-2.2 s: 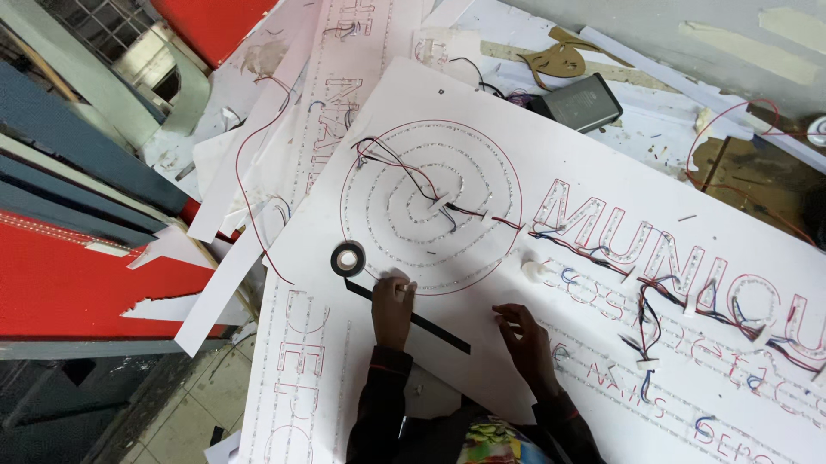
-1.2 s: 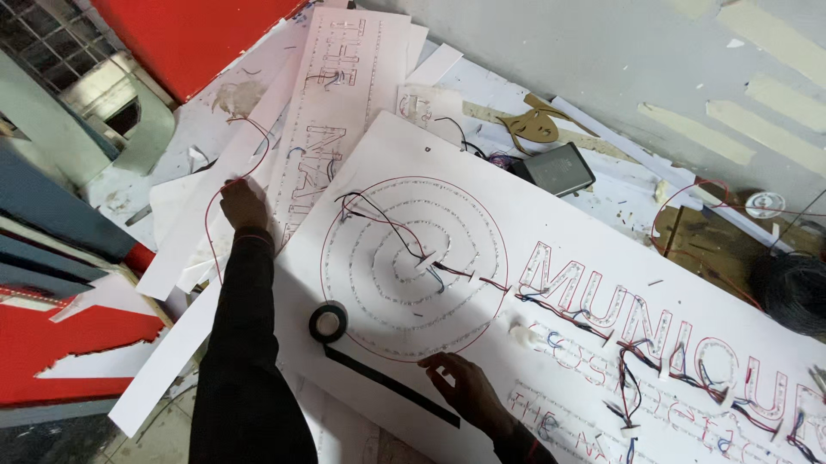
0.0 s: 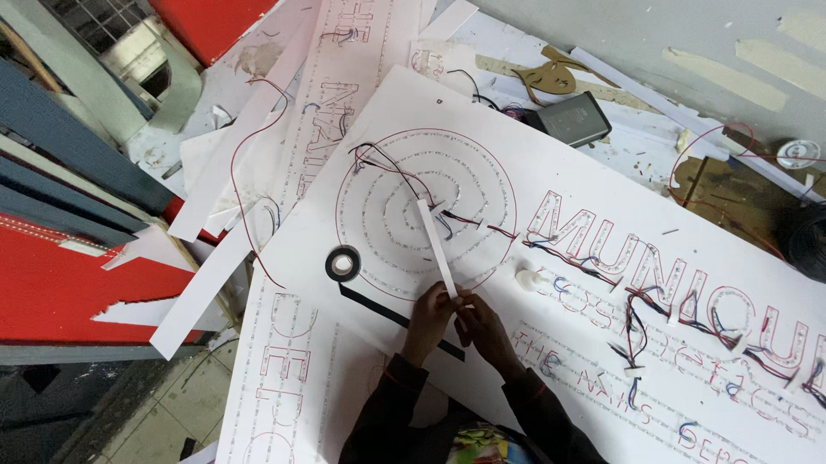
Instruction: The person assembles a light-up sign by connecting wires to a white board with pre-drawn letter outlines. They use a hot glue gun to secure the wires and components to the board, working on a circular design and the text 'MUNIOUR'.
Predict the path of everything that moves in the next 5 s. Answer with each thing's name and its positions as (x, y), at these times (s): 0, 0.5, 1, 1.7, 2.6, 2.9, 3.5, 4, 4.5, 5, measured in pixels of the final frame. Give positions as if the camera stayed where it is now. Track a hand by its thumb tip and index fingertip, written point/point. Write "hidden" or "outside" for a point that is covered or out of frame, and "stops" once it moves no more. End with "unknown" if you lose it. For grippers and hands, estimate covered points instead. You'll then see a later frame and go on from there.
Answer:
long white plastic strip: (436, 247) (498, 357) (480, 320) stops
red and black wire bundle: (400, 174) (400, 174) (400, 174) (410, 190) (409, 196) (411, 196) (398, 183) stops
small white plastic tab: hidden hidden (502, 310) (426, 204) (419, 212) (424, 200) (414, 192) stops
left hand: (464, 300)/(465, 301) (480, 334)/(484, 323) (498, 364)/(479, 390) (422, 186)/(426, 183) (425, 179)/(419, 185) (422, 183)/(421, 179) (408, 184)/(414, 167) (405, 172)/(403, 173) (411, 177)/(405, 180) (407, 183)/(404, 187)
right hand: (458, 309)/(455, 317) (480, 326)/(471, 336) (499, 313)/(499, 318) (415, 202)/(421, 193) (419, 213)/(413, 202) (416, 205)/(417, 202) (412, 197)/(410, 193) stops

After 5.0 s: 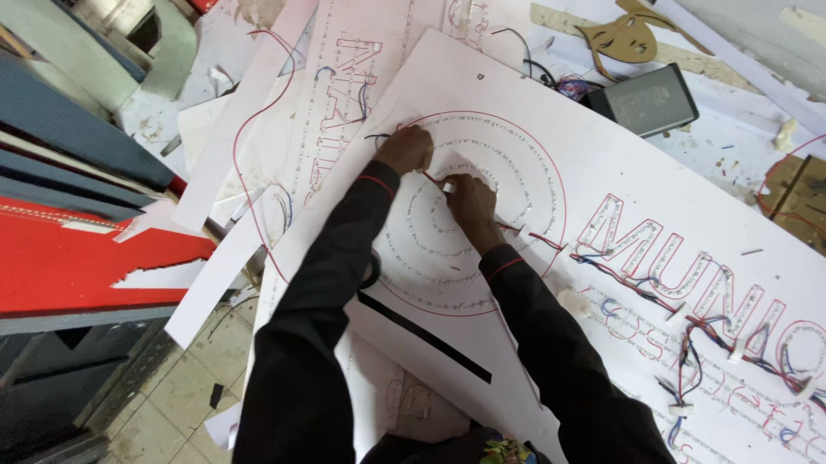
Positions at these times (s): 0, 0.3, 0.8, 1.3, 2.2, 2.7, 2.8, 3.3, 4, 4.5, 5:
small white glue bottle: (570, 302) (570, 302) (570, 302) (570, 302) (570, 302) (570, 302) (570, 302) (570, 302) (570, 302) (570, 302) (501, 231)
red and black wire bundle: (430, 177) (431, 181) (436, 184) (434, 182) (433, 184) (427, 181) (423, 173) (425, 177) (424, 181) (443, 190) (437, 185)
small white plastic tab: (448, 187) (449, 178) hidden hidden hidden (426, 174) (424, 168) (411, 165) (418, 171) (427, 170) (423, 166)
left hand: (439, 175)/(436, 182) (434, 176)/(436, 184) (436, 170)/(435, 178) (438, 169)/(440, 179) (440, 154)/(436, 160) (433, 175)/(434, 174) (430, 170)/(431, 171) (441, 189)/(442, 172) (454, 189)/(460, 166) (427, 183)/(452, 173) (439, 188)/(453, 161)
right hand: (444, 194)/(443, 182) (437, 192)/(440, 175) (465, 174)/(466, 168) (445, 195)/(449, 193) (446, 197)/(456, 192) (426, 168)/(417, 167) (418, 173)/(420, 165) (416, 175)/(427, 165) (435, 224)/(433, 186) (569, 350)/(615, 319) (515, 228)/(510, 226)

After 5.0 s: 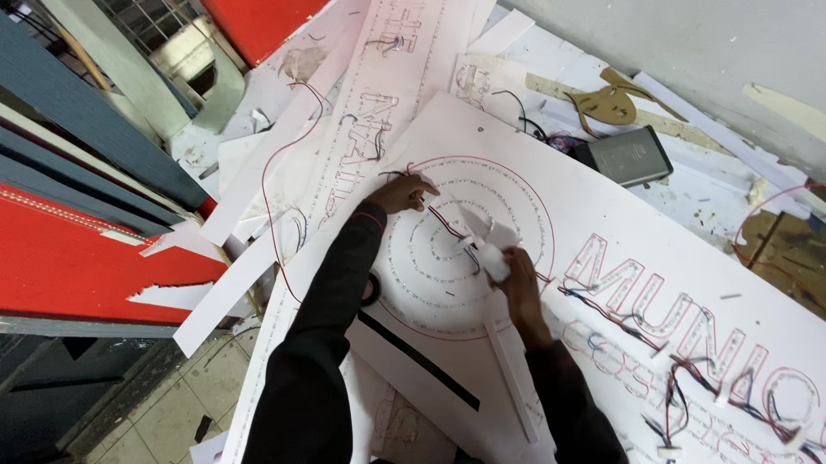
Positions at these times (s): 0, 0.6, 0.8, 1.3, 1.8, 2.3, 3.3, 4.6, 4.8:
small white glue bottle: (493, 260) (458, 200) (459, 198) (462, 202) (445, 206) (491, 232) (586, 306) (553, 329) (553, 329)
right hand: (507, 260)/(503, 259) (447, 194)/(465, 202) (451, 193)/(466, 199) (451, 196)/(466, 202) (429, 204)/(447, 206) (475, 225)/(493, 229) (582, 302)/(592, 320) (563, 361)/(577, 360) (498, 379)/(516, 391)

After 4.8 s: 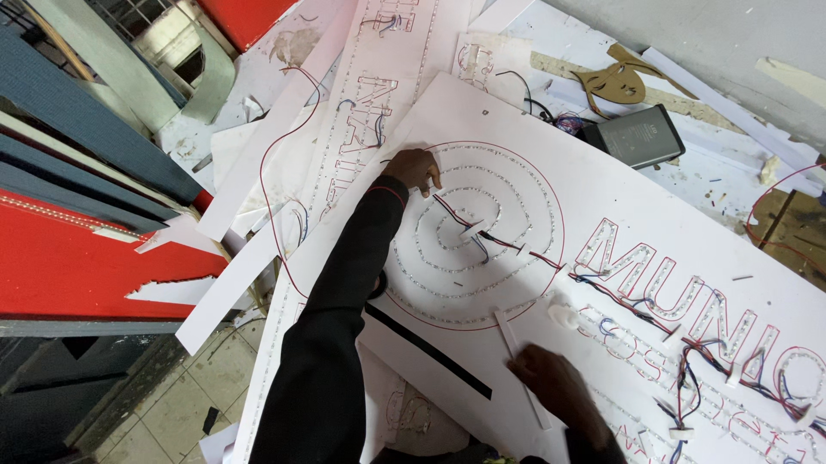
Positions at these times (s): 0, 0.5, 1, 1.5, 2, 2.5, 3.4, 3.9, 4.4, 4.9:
red and black wire bundle: (443, 204) (434, 198) (435, 197) (436, 198) (437, 201) (437, 198) (429, 185) stops
left hand: (430, 209)/(447, 195) (436, 209)/(448, 195) (439, 211)/(449, 196) (440, 210)/(446, 198) (443, 204)/(446, 201) (445, 201)/(452, 190) (453, 219)/(457, 194) (451, 214)/(464, 207) (445, 218)/(450, 213) (469, 222)/(467, 222)
right hand: (507, 366)/(525, 378) (437, 202)/(440, 202) (451, 196)/(451, 207) (438, 203)/(437, 205) (440, 207)/(448, 199) (444, 214)/(445, 208) (453, 214)/(450, 202) (476, 391)/(474, 396) (544, 354)/(573, 329) (541, 314)/(554, 317)

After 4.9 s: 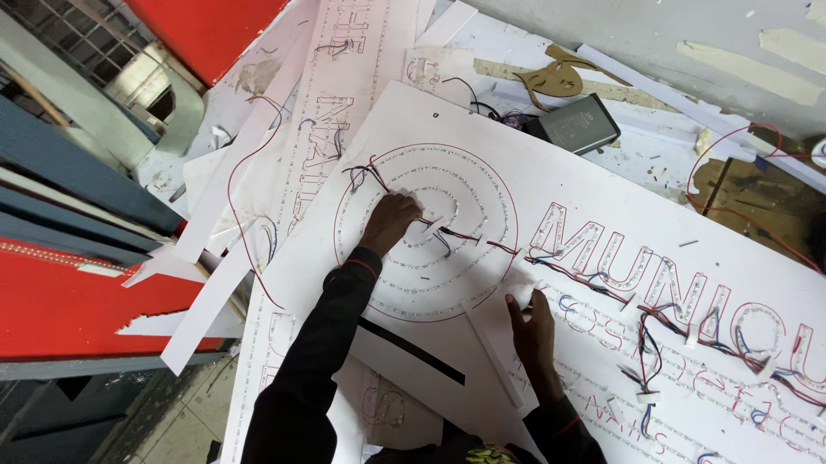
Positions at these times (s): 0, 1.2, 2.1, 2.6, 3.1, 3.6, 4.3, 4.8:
small white glue bottle: (524, 298) (489, 262) (438, 201) (428, 206) (439, 204) (437, 212) (552, 303) (555, 337)
left hand: (431, 219)/(429, 219) (388, 189)/(389, 188) (413, 197)/(400, 204) (408, 200)/(405, 200) (409, 198)/(411, 196) (415, 198)/(416, 199) (414, 201)/(402, 198) (415, 202)/(398, 205)
right hand: (510, 300)/(524, 302) (477, 270)/(489, 265) (425, 198)/(440, 202) (420, 207)/(434, 205) (426, 199)/(441, 201) (424, 211)/(440, 212) (541, 307)/(565, 302) (541, 352)/(562, 325)

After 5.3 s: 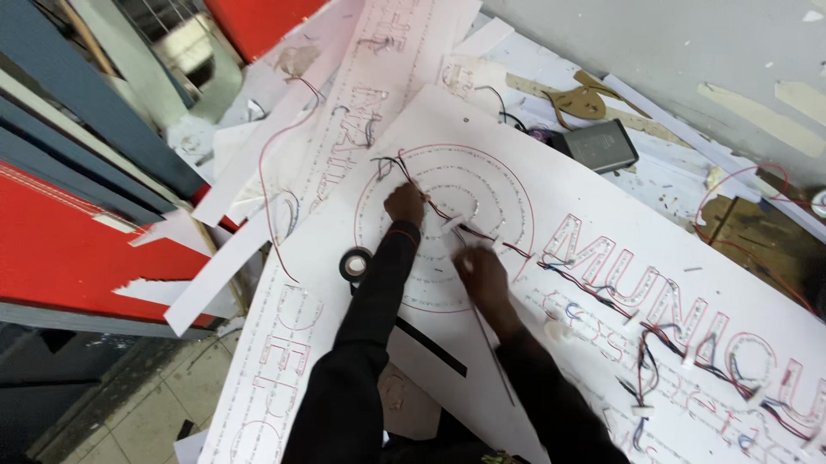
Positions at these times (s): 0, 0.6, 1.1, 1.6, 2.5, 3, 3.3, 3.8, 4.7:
left hand: (434, 197)/(416, 195) (430, 197)/(416, 197) (433, 194)/(418, 197) (433, 195)/(420, 199) (402, 142)/(373, 155) (412, 158)/(393, 134) (410, 161)/(402, 131) (381, 155)/(383, 150) (403, 157)/(400, 172)
right hand: (447, 257)/(459, 262) (435, 210)/(443, 216) (438, 214)/(441, 215) (439, 212)/(438, 209) stops

